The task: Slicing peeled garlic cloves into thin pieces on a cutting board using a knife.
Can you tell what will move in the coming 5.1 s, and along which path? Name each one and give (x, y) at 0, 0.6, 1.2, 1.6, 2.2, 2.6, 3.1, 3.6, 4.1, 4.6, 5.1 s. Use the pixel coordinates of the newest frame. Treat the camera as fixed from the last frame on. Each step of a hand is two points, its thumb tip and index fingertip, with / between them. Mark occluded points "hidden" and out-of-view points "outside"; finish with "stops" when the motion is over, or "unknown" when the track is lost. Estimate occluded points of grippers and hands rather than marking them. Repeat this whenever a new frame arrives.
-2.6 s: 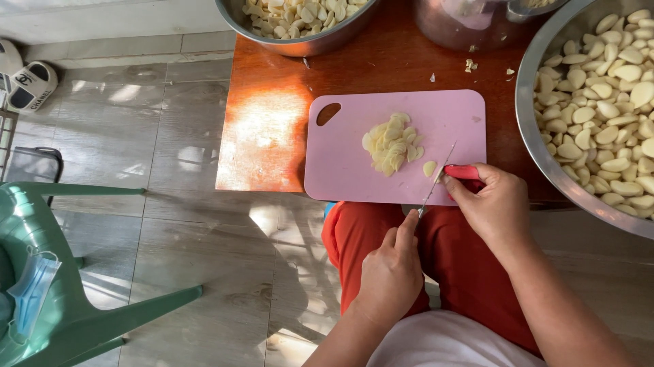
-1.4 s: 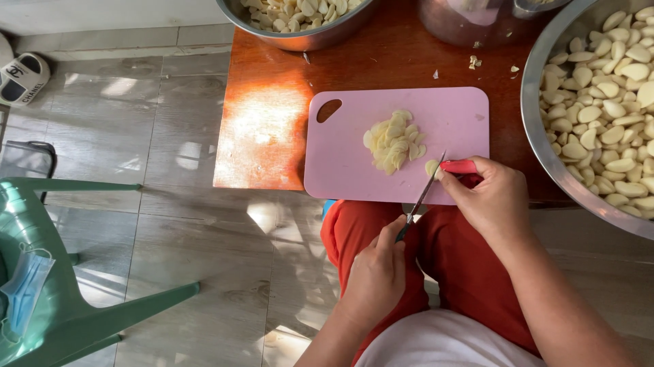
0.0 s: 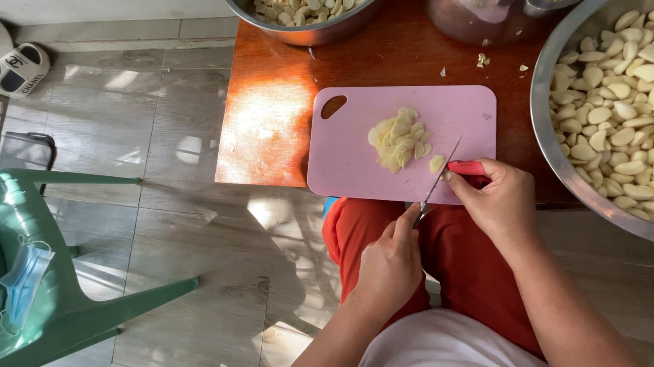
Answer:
small knife with dark green handle: (432, 188) (438, 180) (429, 189) (425, 189) (429, 192) (432, 187) (429, 189) (428, 188) (414, 179) (412, 179) (415, 190)
left hand: (413, 236)/(414, 207) (421, 226)/(421, 199) (401, 247)/(412, 208) (408, 236)/(409, 208) (407, 241)/(410, 212) (411, 235)/(413, 207) (410, 236)/(412, 209) (402, 244)/(410, 208) (387, 229)/(399, 191) (388, 217)/(399, 204) (387, 215)/(393, 219)

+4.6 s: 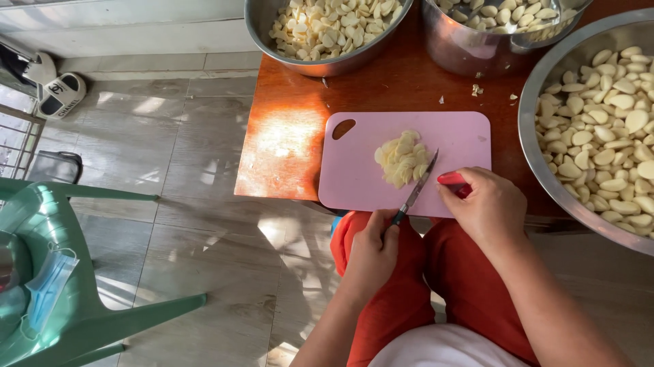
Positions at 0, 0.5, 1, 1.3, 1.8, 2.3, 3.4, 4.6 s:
small knife with dark green handle: (413, 195) (416, 206) (408, 198) (395, 192) (387, 184) (384, 193) (398, 194) (446, 151)
peeled garlic clove: (439, 185) (450, 181) (452, 179) (450, 181) (430, 173) hidden hidden hidden
peeled garlic clove: hidden hidden hidden hidden hidden hidden (584, 126) (448, 185)
left hand: (390, 230)/(401, 218) (390, 229)/(395, 233) (383, 219)/(392, 225) (372, 215)/(385, 215) (367, 228)/(374, 215) (374, 236)/(376, 222) (383, 237)/(386, 222) (452, 193)/(434, 197)
right hand: (444, 186)/(447, 183) (451, 187)/(456, 178) (454, 183)/(460, 174) (453, 186)/(458, 175) (431, 177)/(436, 168) (398, 46)/(402, 38) (593, 132)/(591, 114) (450, 197)/(454, 180)

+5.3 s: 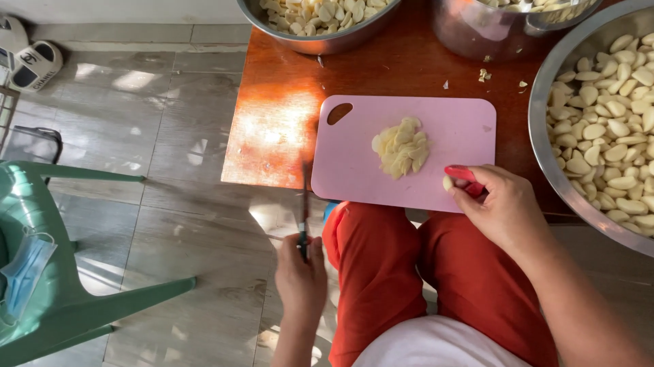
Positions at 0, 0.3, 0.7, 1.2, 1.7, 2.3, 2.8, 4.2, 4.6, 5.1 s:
small knife with dark green handle: (304, 216) (414, 205) (432, 203) (436, 203) (435, 203) (438, 203) (441, 196) stops
left hand: (316, 242)/(308, 242) (401, 252)/(399, 221) (415, 247)/(417, 221) (414, 249)/(419, 222) (412, 253)/(416, 226) (406, 263)/(419, 223) (411, 258)/(423, 217) (416, 250)/(420, 221) (407, 261)/(422, 220) (411, 249)/(421, 216)
right hand: (449, 187)/(449, 169) (456, 187)/(458, 173) (455, 185)/(459, 178) stops

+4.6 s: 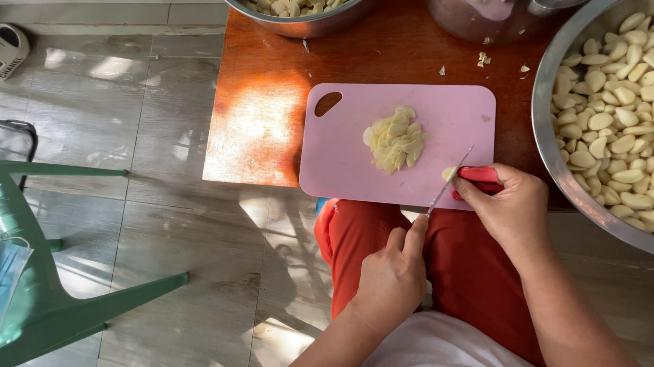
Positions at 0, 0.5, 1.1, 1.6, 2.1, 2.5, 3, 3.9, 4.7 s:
small knife with dark green handle: (439, 195) (439, 191) (440, 194) (442, 190) (450, 176) (434, 192) (439, 193) (443, 188) (438, 188)
left hand: (405, 259)/(420, 217) (409, 247)/(420, 212) (408, 252)/(418, 218) (412, 248)/(422, 213) (424, 234)/(431, 200) (412, 238)/(418, 213) (412, 252)/(420, 219) (413, 249)/(423, 214) (414, 247)/(420, 212)

